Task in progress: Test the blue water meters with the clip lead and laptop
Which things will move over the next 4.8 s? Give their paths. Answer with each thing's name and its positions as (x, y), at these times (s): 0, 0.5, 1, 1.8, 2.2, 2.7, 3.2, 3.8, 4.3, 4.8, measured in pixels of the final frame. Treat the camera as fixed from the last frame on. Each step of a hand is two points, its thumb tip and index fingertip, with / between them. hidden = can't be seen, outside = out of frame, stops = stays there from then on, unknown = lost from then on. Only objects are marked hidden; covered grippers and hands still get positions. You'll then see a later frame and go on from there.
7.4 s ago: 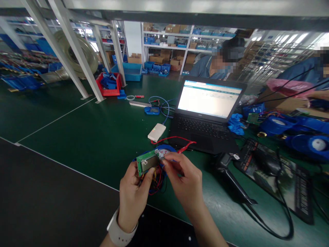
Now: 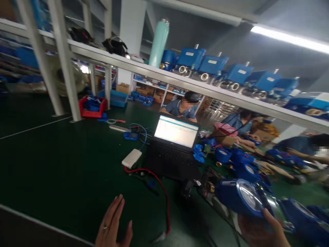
blue water meter with barcode label: hidden (109, 198) (107, 185) (117, 183) stops
black computer mouse: hidden (222, 188) (222, 188) (215, 181) stops
left hand: (129, 222)/(125, 202) (95, 211)/(86, 190) (97, 176)/(96, 166) (111, 156)/(117, 156) (115, 156)/(120, 156) stops

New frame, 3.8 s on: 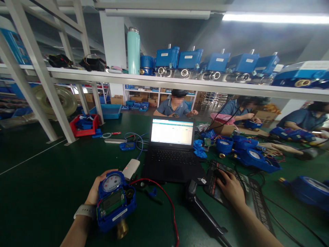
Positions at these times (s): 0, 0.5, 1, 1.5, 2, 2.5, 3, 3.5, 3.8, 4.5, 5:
black barcode scanner: (203, 209) (203, 209) (203, 209) (200, 207) outside outside (193, 217) (197, 221) stops
black computer mouse: (221, 176) (221, 176) (221, 177) (224, 182) (224, 182) (224, 182) (224, 182) (220, 177) stops
right hand: (218, 177)/(219, 170) (219, 177)/(219, 171) (218, 178)/(218, 171) (202, 218)/(202, 199) outside/(168, 241) outside (203, 230)/(195, 208) (217, 177)/(218, 169) stops

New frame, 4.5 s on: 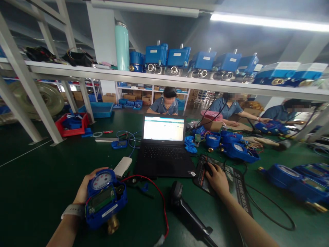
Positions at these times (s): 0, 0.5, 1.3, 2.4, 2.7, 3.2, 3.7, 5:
black barcode scanner: (187, 211) (187, 211) (187, 211) (187, 211) (187, 211) (187, 211) (187, 211) (186, 204)
right hand: (207, 170)/(208, 163) (207, 170)/(208, 164) (206, 170)/(207, 163) (206, 170)/(207, 163) (206, 170)/(206, 163) (206, 169)/(207, 163) (206, 170)/(206, 163) (186, 214)/(184, 197)

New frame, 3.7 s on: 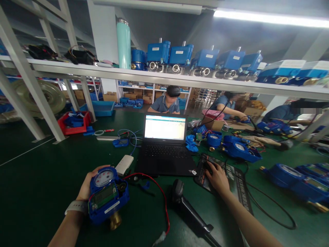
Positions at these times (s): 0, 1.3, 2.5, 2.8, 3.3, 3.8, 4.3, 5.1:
black barcode scanner: (188, 209) (187, 202) (181, 215) (187, 220) stops
right hand: (207, 169)/(207, 161) (187, 211)/(185, 195) (189, 235)/(182, 212) (202, 182)/(200, 170) (206, 169)/(207, 161) stops

